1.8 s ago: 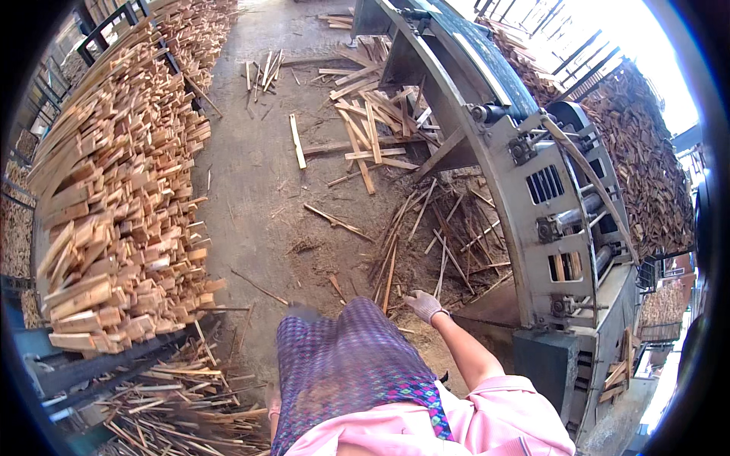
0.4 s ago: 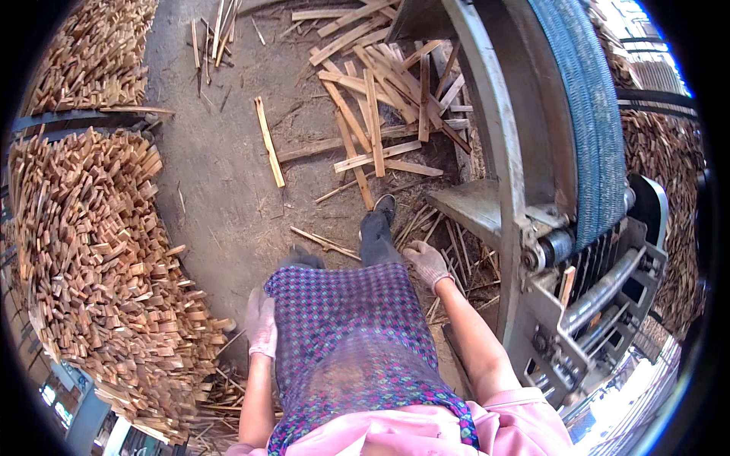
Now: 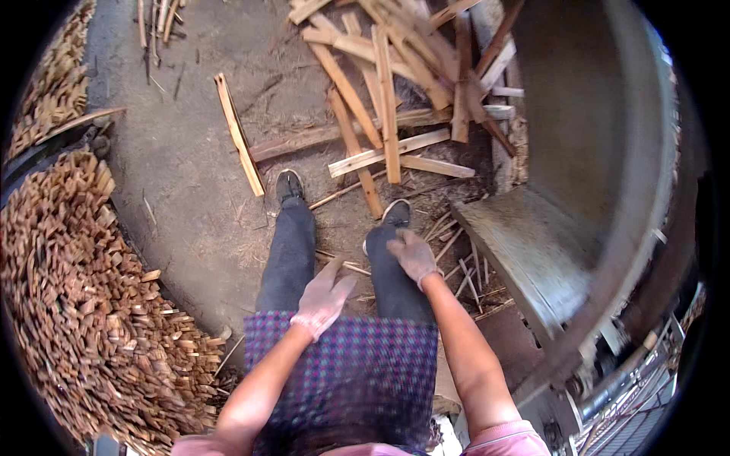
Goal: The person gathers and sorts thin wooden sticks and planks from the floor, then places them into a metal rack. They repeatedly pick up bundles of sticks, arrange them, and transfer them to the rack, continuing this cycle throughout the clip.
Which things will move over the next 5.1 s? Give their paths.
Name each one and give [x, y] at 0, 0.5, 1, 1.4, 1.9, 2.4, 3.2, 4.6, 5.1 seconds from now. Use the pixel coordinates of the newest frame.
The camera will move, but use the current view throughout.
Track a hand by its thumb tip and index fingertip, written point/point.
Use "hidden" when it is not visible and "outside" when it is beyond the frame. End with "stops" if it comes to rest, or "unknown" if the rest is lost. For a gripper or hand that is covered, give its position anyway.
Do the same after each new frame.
bark-edged wooden plank: [355, 154] [344, 120] [284, 134] [257, 132] [237, 111] [247, 114] stops
orange-brown wooden plank: [346, 93] [346, 93] [346, 93] [346, 93] [361, 72] [323, 113] [335, 104] [324, 93] [324, 93]
long tan wooden plank: [387, 103] [387, 103] [387, 103] [387, 103] [387, 103] [387, 103] [406, 92] [361, 86] [361, 86]
narrow knotted wooden plank: hidden hidden hidden hidden hidden hidden hidden [496, 86] [398, 101]
left hand: [347, 273]/[334, 253] [337, 211]/[324, 197] [319, 196]/[307, 196] [326, 198]/[313, 192] [268, 167]/[244, 161] [312, 148]/[340, 158] [355, 166]/[356, 172] [357, 227]/[350, 207] [364, 189]/[354, 183]
right hand: [391, 238]/[401, 228] [369, 194]/[380, 195] [324, 228]/[337, 226] [326, 218]/[333, 214] [380, 122]/[398, 106] [333, 140]/[339, 143] [401, 136]/[437, 121] [484, 110]/[506, 110] [389, 135]/[392, 144]

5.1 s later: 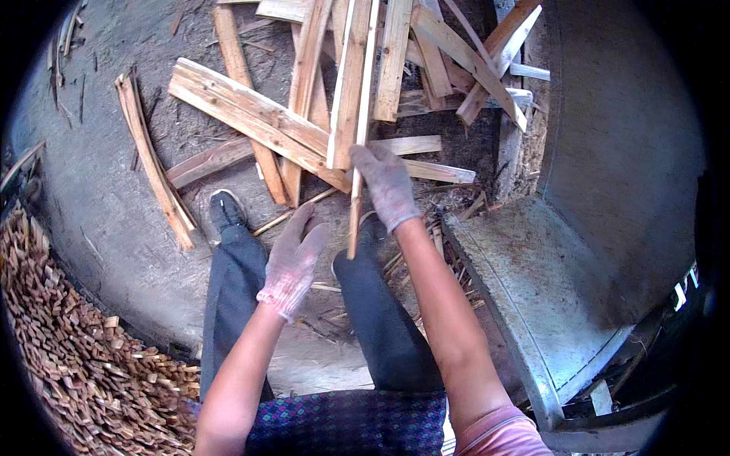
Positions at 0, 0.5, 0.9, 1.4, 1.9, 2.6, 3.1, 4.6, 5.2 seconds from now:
narrow knotted wooden plank: [364, 114] [197, 154] [158, 174] [167, 160] stops
pale cream wooden plank: [388, 146] [388, 146] [387, 152] [393, 167] [405, 217] [272, 97] [272, 97] hidden hidden
brown wooden slat: hidden hidden hidden hidden [472, 75] [466, 86] [398, 73] hidden hidden
light wooden slat: hidden hidden hidden hidden hidden hidden hidden outside [315, 48]
thin wooden stick: [470, 34] [470, 34] [470, 34] [470, 34] [470, 34] [470, 34] [470, 34] [470, 34] [414, 9]
left hand: [325, 227]/[314, 211] [240, 220]/[247, 217] [183, 198]/[180, 198] [237, 188]/[212, 171] [278, 252]/[267, 238] [286, 256]/[275, 241] [295, 257]/[283, 243] [285, 250]/[282, 237] [288, 253]/[282, 238]
right hand: [355, 148]/[359, 155] [381, 127]/[401, 111] [414, 168]/[421, 140] [402, 166]/[403, 161] [418, 219]/[414, 210] [434, 89]/[467, 83] [408, 112]/[436, 85] [408, 69]/[428, 56] [423, 46]/[436, 45]

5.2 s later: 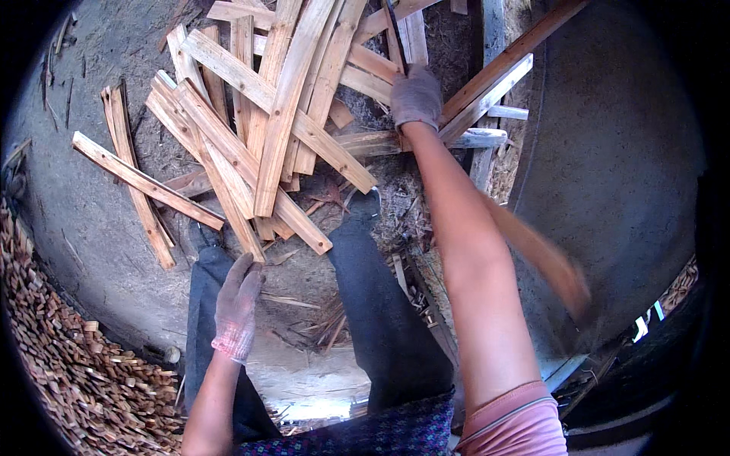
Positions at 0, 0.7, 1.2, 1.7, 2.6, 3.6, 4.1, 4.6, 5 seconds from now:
thin wooden stick: [397, 40] [390, 266] hidden hidden hidden hidden hidden hidden hidden
reddish-brown wooden plank: [508, 59] [508, 59] [499, 61] [532, 70] [312, 75] hidden hidden hidden hidden
bundle of wooden planks: [257, 131] [257, 131] [257, 131] [257, 131] [247, 141] [258, 125] [244, 130] [219, 131] [234, 138]
left hand: [256, 274]/[251, 257] [266, 274]/[262, 260] [249, 290]/[247, 268] [253, 296]/[249, 275] [223, 131]/[213, 144] [187, 112]/[208, 111] [194, 123]/[215, 120] [182, 139]/[209, 137] [193, 125]/[199, 129]
right hand: [402, 72]/[416, 70] [389, 327]/[393, 323] [452, 76]/[488, 105] [466, 92]/[478, 98] [383, 86]/[425, 46] [286, 100]/[317, 82] [331, 61]/[366, 59] [230, 144]/[267, 103] [364, 29]/[410, 43]

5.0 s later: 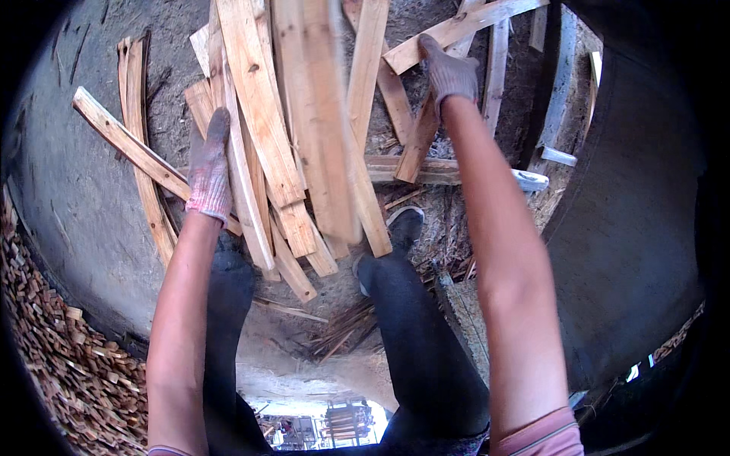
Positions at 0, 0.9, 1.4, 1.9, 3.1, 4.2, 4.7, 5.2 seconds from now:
grayish wooden slat: [496, 74] [481, 53] [379, 107] [299, 118] hidden hidden hidden hidden
bundle of wooden planks: [285, 131] [280, 123] [282, 121] [268, 131] [261, 128] [250, 111] [300, 107] [292, 116]
left hand: [222, 107]/[223, 114] [256, 139]/[175, 130] [235, 129]/[180, 127] [227, 124]/[171, 124] [189, 191]/[190, 169] [150, 141]/[152, 133] [177, 78]/[196, 80] [193, 74]/[210, 81]
right hand: [424, 38]/[461, 62] [453, 93]/[481, 99] [373, 175]/[391, 156] [381, 112]/[405, 103] [428, 151]/[415, 164] [433, 75]/[416, 78] [419, 37]/[420, 51] [356, 36]/[351, 38]

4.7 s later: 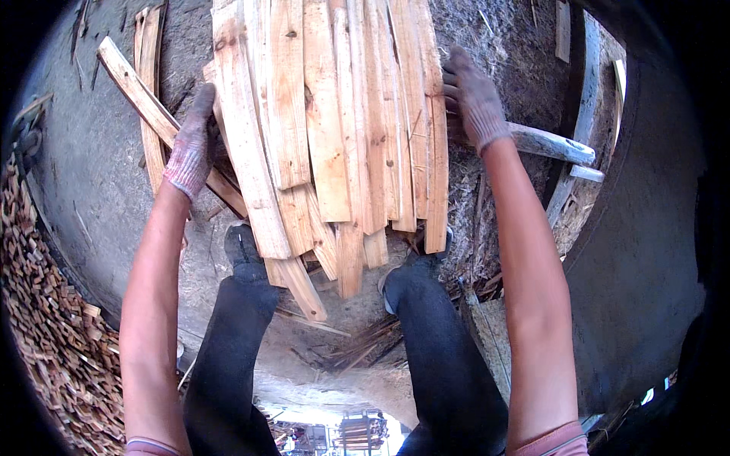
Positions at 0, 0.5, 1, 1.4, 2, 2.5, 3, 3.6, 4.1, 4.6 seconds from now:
bundle of wooden planks: [331, 120] [322, 128] [332, 156] [345, 146] [363, 148] [368, 161] [373, 171] [400, 181] [138, 354] hidden
left hand: [207, 86]/[226, 89] [224, 84]/[241, 90] [241, 119]/[269, 109] [306, 150]/[293, 130] [310, 142]/[297, 129] [328, 153]/[305, 135] [351, 182]/[308, 138] [367, 285]/[287, 180] outside/[178, 407] unknown
right hand: [447, 52]/[448, 64] [385, 51]/[380, 51] [407, 76]/[378, 79] [392, 124]/[376, 127] [427, 133]/[400, 132] [430, 126]/[398, 117] [431, 145]/[404, 137] [466, 159]/[425, 138] [355, 277]/[297, 157] unknown

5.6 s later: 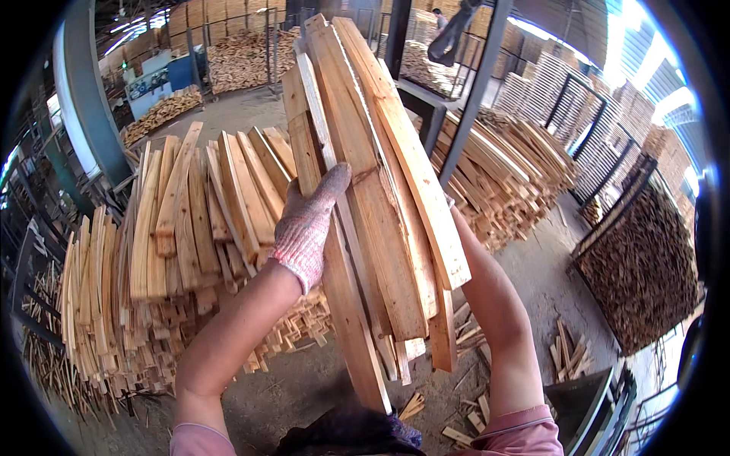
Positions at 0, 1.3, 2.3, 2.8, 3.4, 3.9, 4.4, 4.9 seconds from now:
bundle of wooden planks: [371, 199] [335, 196] [343, 193] [330, 214] [399, 207] stops
cracked wooden plank: [367, 182] [341, 178] [358, 179] [388, 255] [457, 348] [454, 413] [461, 426] [406, 401]
left hand: [345, 169]/[311, 181] [312, 174]/[278, 166] [306, 160]/[275, 152] [311, 141]/[283, 133] [399, 260]/[423, 224] [374, 180]/[375, 177] [380, 267]/[400, 243] [434, 380]/[438, 390]
right hand: [368, 165]/[377, 160] [353, 208]/[367, 201] [380, 257]/[392, 221] [389, 355]/[407, 340] [388, 428]/[410, 421] outside outside outside

